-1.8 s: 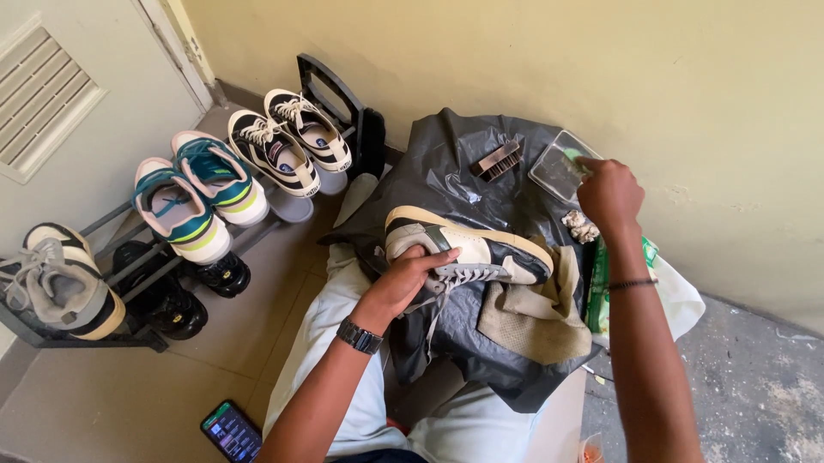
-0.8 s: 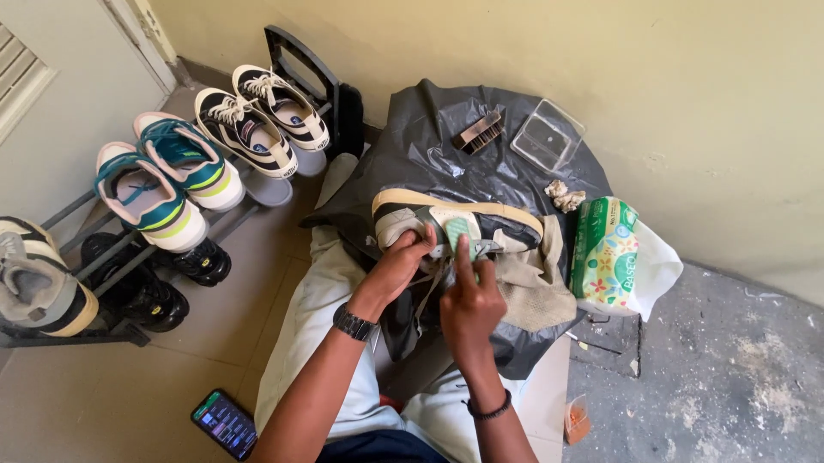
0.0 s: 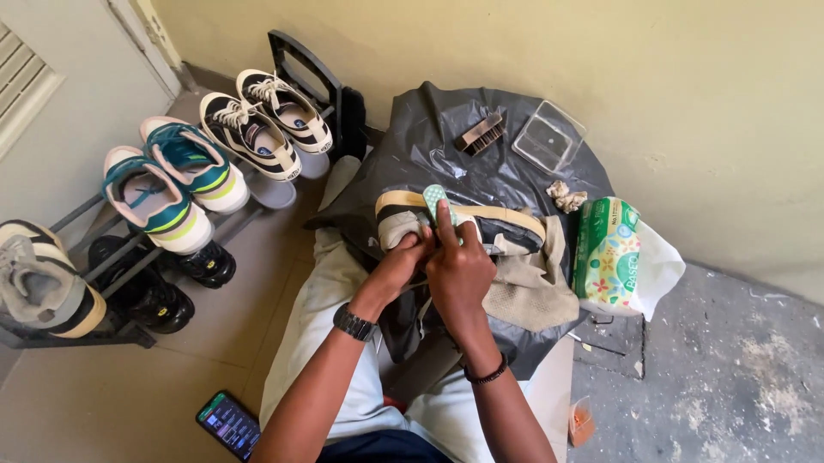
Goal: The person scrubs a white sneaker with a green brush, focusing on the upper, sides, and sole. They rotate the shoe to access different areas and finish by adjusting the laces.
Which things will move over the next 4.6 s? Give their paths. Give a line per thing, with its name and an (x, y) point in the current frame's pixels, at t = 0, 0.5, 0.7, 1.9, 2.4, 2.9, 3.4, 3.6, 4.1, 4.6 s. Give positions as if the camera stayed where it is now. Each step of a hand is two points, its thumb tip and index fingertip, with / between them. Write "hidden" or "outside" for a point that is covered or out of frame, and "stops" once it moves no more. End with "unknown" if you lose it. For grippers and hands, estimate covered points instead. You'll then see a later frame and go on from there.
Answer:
white, grey and black sneaker: (461, 224) (457, 224) (457, 226) (455, 229) (473, 261) (501, 278) (474, 281) (477, 296) (486, 277) (487, 270)
green scrubbing brush: (438, 205) (474, 227) (467, 206) (516, 258) (563, 243) (559, 227) (514, 252) (534, 213) (530, 225) (518, 248)
left hand: (439, 236)/(440, 230) (436, 232)/(435, 228) (440, 230)/(440, 227) (435, 240)/(422, 249) (479, 194)/(464, 235) (528, 202)/(491, 262) (495, 201)/(480, 258) (503, 214)/(481, 267) (485, 200)/(484, 236) (487, 203)/(486, 238)
right hand: (446, 235)/(439, 204) (487, 263)/(476, 228) (480, 247)/(470, 208) (520, 292)/(528, 262) (563, 272)/(577, 242) (557, 256)/(576, 227) (523, 285)/(523, 257) (538, 240)/(541, 212) (532, 256)/(539, 226) (520, 281)/(525, 251)

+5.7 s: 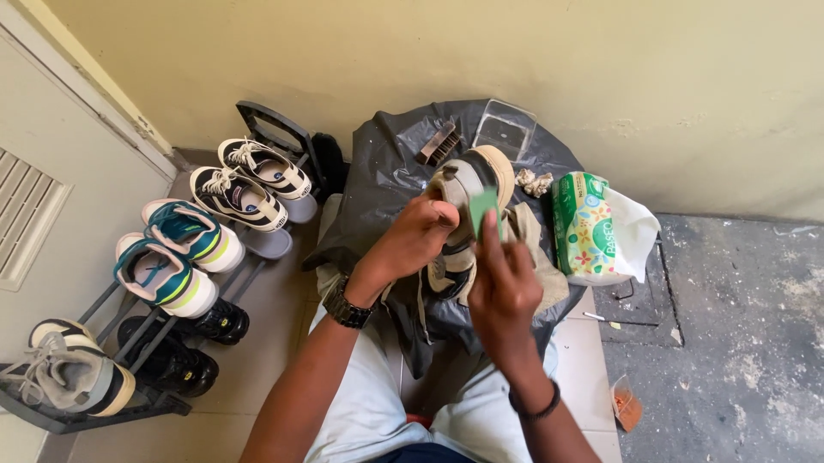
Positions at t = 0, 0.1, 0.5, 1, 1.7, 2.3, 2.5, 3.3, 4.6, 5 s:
white, grey and black sneaker: (467, 212) (462, 207) (460, 206) (461, 199) (454, 186) (452, 188) (453, 188) (479, 207) (485, 206) (486, 219)
green scrubbing brush: (484, 212) (478, 247) (479, 194) (478, 196) (484, 191) (484, 179) (478, 207) (495, 230) (499, 248) (490, 202)
left hand: (451, 187)/(442, 241) (442, 187)/(435, 239) (438, 206)/(461, 227) (434, 202)/(466, 189) (425, 206)/(439, 181) (435, 212)/(448, 204) (436, 209)/(452, 213) (460, 233)/(484, 239) (448, 228)/(484, 220) (474, 241)/(492, 270)
right hand: (483, 247)/(487, 221) (474, 275)/(479, 250) (479, 225)/(485, 198) (472, 225)/(481, 200) (479, 221)/(496, 194) (479, 209)/(496, 180) (471, 236)/(483, 210) (500, 264)/(496, 233) (498, 277)/(500, 249) (495, 234)/(494, 205)

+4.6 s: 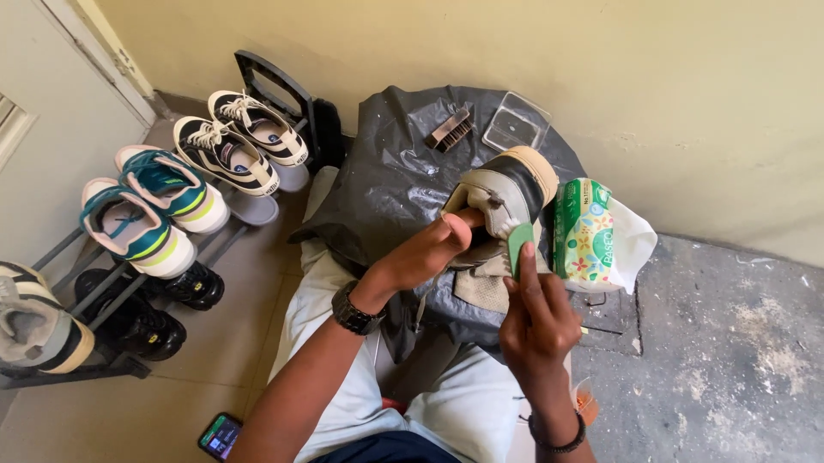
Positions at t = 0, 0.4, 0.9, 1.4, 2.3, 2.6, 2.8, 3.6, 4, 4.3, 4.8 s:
white, grey and black sneaker: (500, 202) (504, 216) (516, 218) (504, 198) (504, 204) (511, 203) (501, 205) (498, 200) (513, 212) stops
green scrubbing brush: (519, 248) (522, 200) (544, 225) (523, 252) (522, 200) (528, 252) (527, 211) (515, 206) (540, 236) (527, 204) (541, 204)
left hand: (460, 220)/(494, 217) (489, 238)/(501, 268) (504, 238)/(494, 277) (477, 212)/(512, 221) (475, 223)/(491, 252) (479, 235)/(490, 248) (512, 244)/(537, 222) (478, 229)/(506, 220) (485, 238)/(512, 233) (476, 232)/(503, 226) (497, 237)/(528, 237)
right hand: (513, 278)/(522, 250) (520, 234)/(528, 205) (536, 257)/(552, 230) (516, 276)/(528, 252) (520, 230)/(529, 204) (518, 279)/(529, 256) (526, 241)/(535, 215) (513, 237)/(522, 209) (533, 265)/(547, 238) (524, 236)/(535, 207) (538, 234)/(552, 205)

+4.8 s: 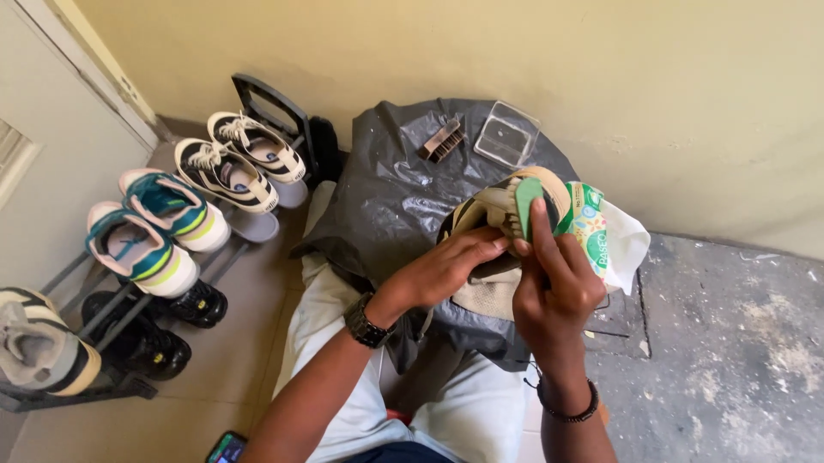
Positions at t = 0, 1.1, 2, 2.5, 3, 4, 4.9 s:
white, grey and black sneaker: (500, 216) (502, 213) (502, 222) (500, 224) (488, 280) (449, 290) (423, 290)
green scrubbing brush: (527, 207) (528, 216) (528, 237) (552, 292) (581, 280) (502, 271) (470, 293)
left hand: (488, 241)/(519, 241) (484, 240)/(515, 241) (491, 250)/(514, 243) (460, 245)/(482, 243) (492, 242)/(426, 263) (446, 244)/(450, 277) (419, 247)/(421, 276)
right hand: (526, 237)/(536, 208) (528, 244)/(538, 217) (524, 267)/(536, 240) (544, 319)/(562, 292) (583, 308)/(593, 277) (519, 294)/(513, 270) (493, 304)/(479, 292)

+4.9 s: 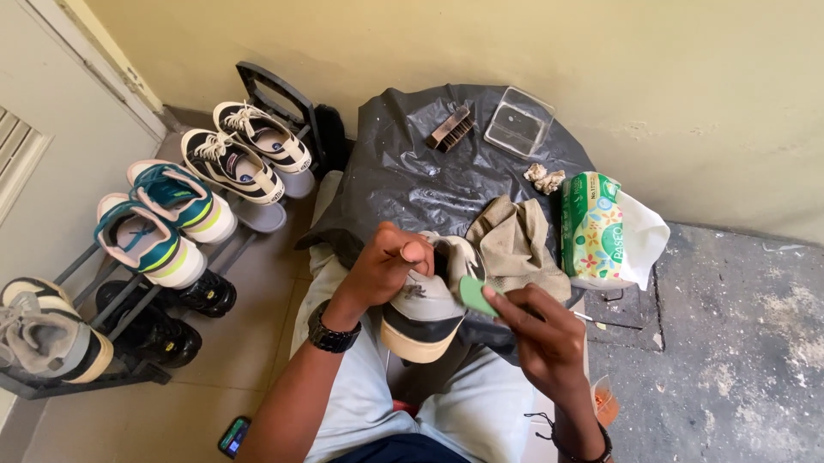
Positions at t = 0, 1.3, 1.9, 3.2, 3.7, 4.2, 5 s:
white, grey and black sneaker: (429, 293) (419, 288) (419, 286) (433, 218) (432, 214) (441, 215) (440, 215)
green scrubbing brush: (478, 297) (465, 277) (469, 255) (539, 226) (525, 118) (529, 108) (466, 249)
left hand: (424, 248)/(427, 278) (399, 246)/(398, 276) (392, 242)/(395, 272) (455, 258)/(422, 269) (467, 251)/(446, 245) (463, 236)/(453, 247) (459, 231)/(448, 239)
right hand: (502, 309)/(487, 296) (489, 288)/(472, 274) (491, 272)/(478, 254) (546, 241)/(532, 241) (533, 126)/(542, 125) (545, 130)/(539, 124) (475, 281)/(472, 246)

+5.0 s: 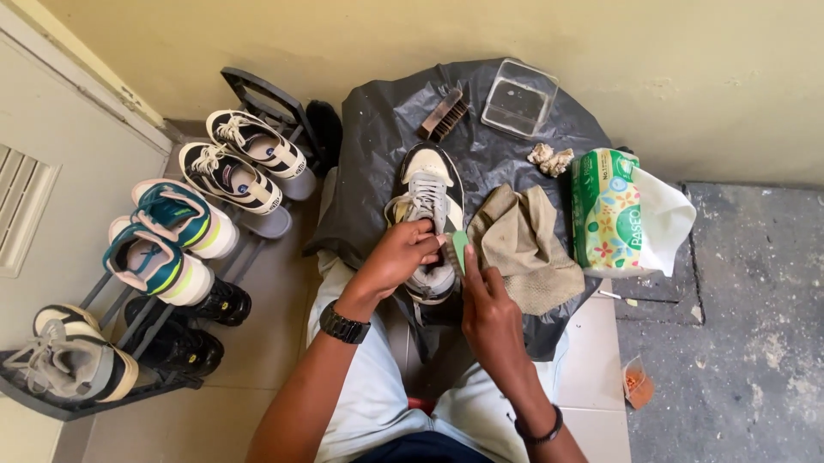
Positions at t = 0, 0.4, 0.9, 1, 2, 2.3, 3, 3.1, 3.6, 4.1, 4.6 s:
green scrubbing brush: (458, 253) (463, 229) (462, 266) (460, 221) (466, 268) (457, 192) (444, 173) (445, 177) (461, 228) (461, 247) (457, 223)
left hand: (449, 235)/(438, 244) (453, 209)/(442, 239) (442, 205)/(437, 242) (444, 206)/(434, 247) (438, 204)/(443, 258) (438, 210)/(447, 251) (446, 225)/(446, 235) (447, 226)/(445, 240) (443, 231)/(446, 236) (442, 228)/(448, 235) (439, 207)/(449, 222)
right hand: (471, 286)/(464, 250) (472, 261)/(468, 226) (469, 299)/(466, 265) (462, 253)/(463, 220) (473, 304)/(470, 270) (460, 218)/(456, 195) (454, 199)/(448, 177) (455, 203)/(448, 177) (476, 255)/(463, 224) (476, 275)/(469, 244) (466, 250)/(462, 219)

